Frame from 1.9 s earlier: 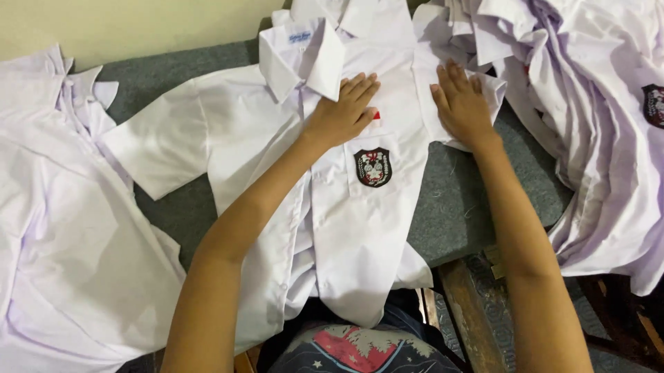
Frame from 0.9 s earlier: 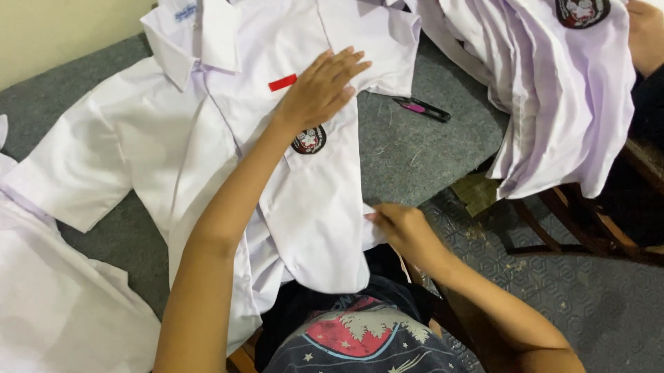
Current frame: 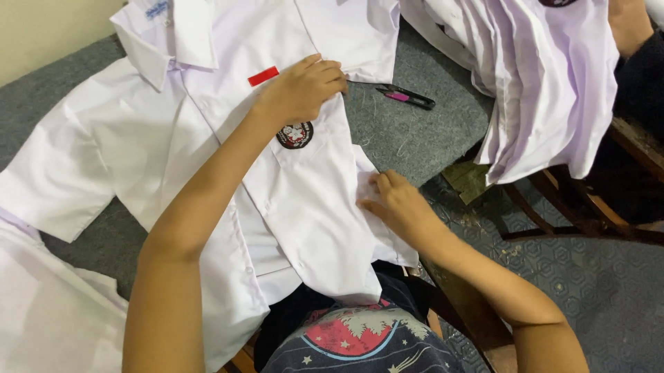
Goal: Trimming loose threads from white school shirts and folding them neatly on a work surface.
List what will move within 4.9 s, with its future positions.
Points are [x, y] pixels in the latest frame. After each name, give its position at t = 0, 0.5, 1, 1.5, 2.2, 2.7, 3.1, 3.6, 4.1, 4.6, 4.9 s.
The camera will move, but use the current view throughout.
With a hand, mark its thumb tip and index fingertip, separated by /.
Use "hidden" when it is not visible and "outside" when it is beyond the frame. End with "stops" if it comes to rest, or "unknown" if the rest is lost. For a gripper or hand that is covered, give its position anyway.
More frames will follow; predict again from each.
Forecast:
white short-sleeved school shirt with badge: [237, 166] [241, 154] [241, 148] [239, 148] [246, 157] [251, 159] [258, 158] [248, 161] [239, 165] [239, 155] [237, 160]
left hand: [321, 89]/[341, 89] [289, 36]/[315, 32] [306, 40]/[300, 33] [314, 39]/[300, 34] [315, 44]/[305, 45] [317, 45]/[315, 47] [315, 41]/[314, 42] [246, 75]/[247, 56] [147, 264]/[158, 274] [195, 325]/[189, 354] [206, 337]/[212, 341]
right hand: [359, 205]/[372, 182] [404, 154]/[405, 152] [419, 163]/[432, 161] [403, 198]/[412, 191] [426, 212]/[447, 221] [446, 207]/[439, 205] [436, 218]/[437, 228] [424, 181]/[451, 178] [145, 202]/[144, 201] [148, 209]/[146, 206] [130, 208]/[127, 206]

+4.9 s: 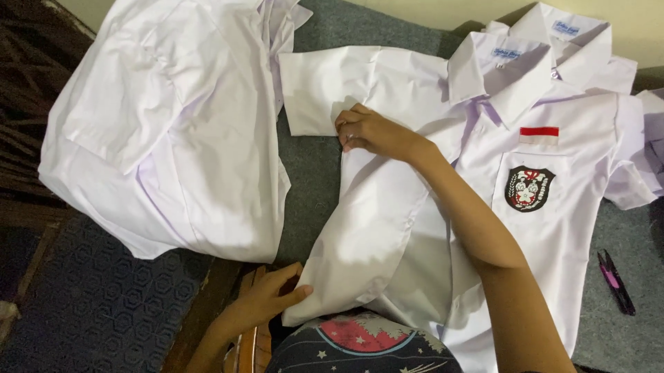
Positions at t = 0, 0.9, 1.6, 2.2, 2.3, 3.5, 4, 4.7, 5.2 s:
white short-sleeved school shirt with badge: [456, 202] [455, 201] [454, 207] [434, 198] [440, 199] [450, 195] [447, 194] [452, 197] [451, 201]
left hand: [311, 288]/[306, 293] [290, 292]/[306, 283] [298, 307]/[297, 291] [398, 117]/[404, 112] [410, 83]/[411, 60] [546, 70]/[503, 77] [530, 52]/[503, 64] [477, 104]/[479, 103] [465, 135]/[469, 132]
right hand: [343, 151]/[344, 148] [355, 120]/[355, 121] [353, 137]/[353, 135] [595, 108]/[607, 87] [592, 122]/[594, 95] [622, 184]/[650, 191] [580, 232]/[582, 231] [521, 177]/[533, 171] [552, 160]/[554, 159]

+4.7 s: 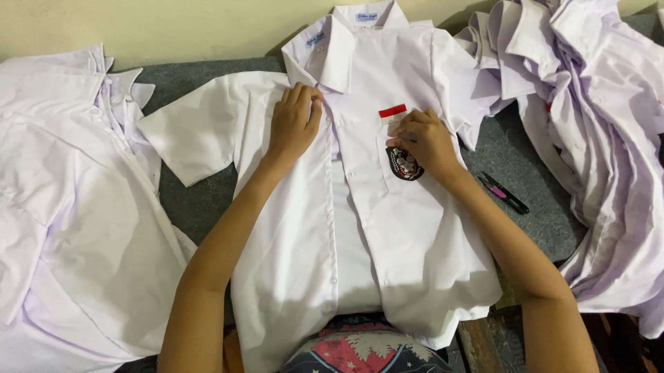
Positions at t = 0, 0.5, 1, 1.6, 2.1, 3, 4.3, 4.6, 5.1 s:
left hand: [316, 103]/[319, 102] [324, 132]/[325, 128] [395, 194]/[403, 160] [378, 219]/[395, 193] [318, 118]/[317, 119] [328, 123]/[325, 123] [326, 120]/[321, 121] stops
right hand: [391, 144]/[397, 135] [404, 120]/[405, 118] [478, 143]/[490, 155] [407, 172]/[405, 144] [334, 132]/[348, 128] [347, 129]/[349, 133] [338, 116]/[338, 122] [337, 117]/[336, 120] [334, 119]/[331, 116]

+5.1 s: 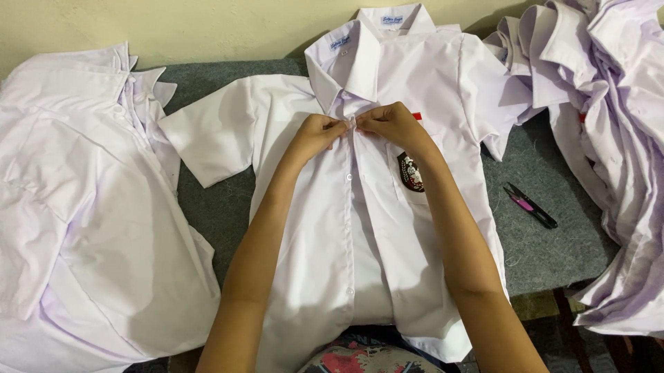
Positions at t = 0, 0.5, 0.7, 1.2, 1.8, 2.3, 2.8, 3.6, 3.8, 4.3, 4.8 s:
right hand: [358, 126]/[355, 122] [353, 130]/[354, 123] [347, 136]/[346, 130] [351, 136]/[348, 128] [358, 132]/[356, 126] [361, 130]/[358, 124] [360, 128]/[357, 124] [355, 126]/[359, 125] [355, 126]/[360, 126] [354, 125]/[359, 127] [356, 132]/[359, 130]

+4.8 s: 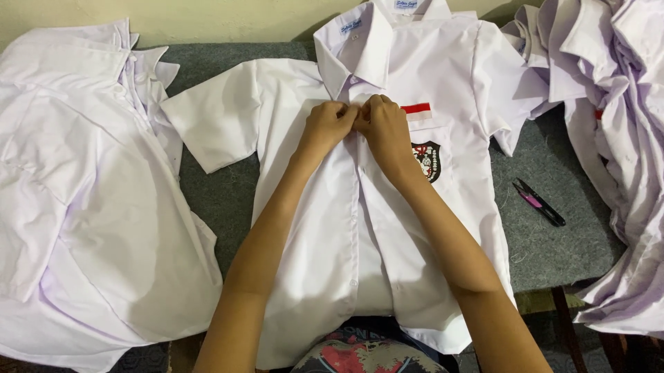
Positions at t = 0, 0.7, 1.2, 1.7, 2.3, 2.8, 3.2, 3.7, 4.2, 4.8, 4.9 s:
left hand: [356, 107]/[349, 128] [356, 104]/[351, 122] [357, 101]/[351, 121] [364, 115]/[354, 122] [356, 115]/[356, 120] [361, 103]/[353, 121] [359, 108]/[351, 123] [357, 110]/[348, 120] [358, 114]/[354, 109] [319, 96]/[324, 88] [307, 100]/[319, 86]
right hand: [363, 122]/[367, 120] [359, 117]/[366, 117] [362, 111]/[362, 120] [364, 107]/[363, 118] [363, 118]/[367, 122] [365, 116]/[365, 119] [362, 116]/[363, 120] [363, 119]/[362, 122] [366, 112]/[365, 121] [410, 83]/[404, 77] [420, 79]/[415, 75]

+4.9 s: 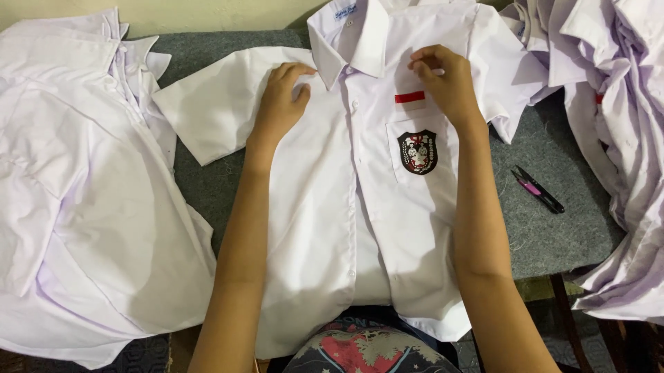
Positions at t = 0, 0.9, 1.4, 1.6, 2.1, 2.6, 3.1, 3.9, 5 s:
black and pink thread snips: [537, 190] [537, 190] [537, 190] [537, 190] [537, 190] [537, 190] [538, 167] [382, 102] [383, 100]
left hand: [303, 88]/[315, 74] [345, 103]/[345, 100] [353, 95]/[351, 100] [353, 93]/[341, 79] [354, 101]/[358, 99] [468, 223]/[494, 196] [377, 130]/[387, 118] [361, 110]/[359, 100] [363, 108]/[361, 90]
right hand: [418, 64]/[413, 60] [362, 110]/[361, 108] [360, 102]/[365, 109] [368, 98]/[367, 102] [437, 87]/[437, 92] [527, 186]/[545, 168] [527, 176]/[543, 167] [377, 111]/[380, 90] [379, 108]/[381, 92]

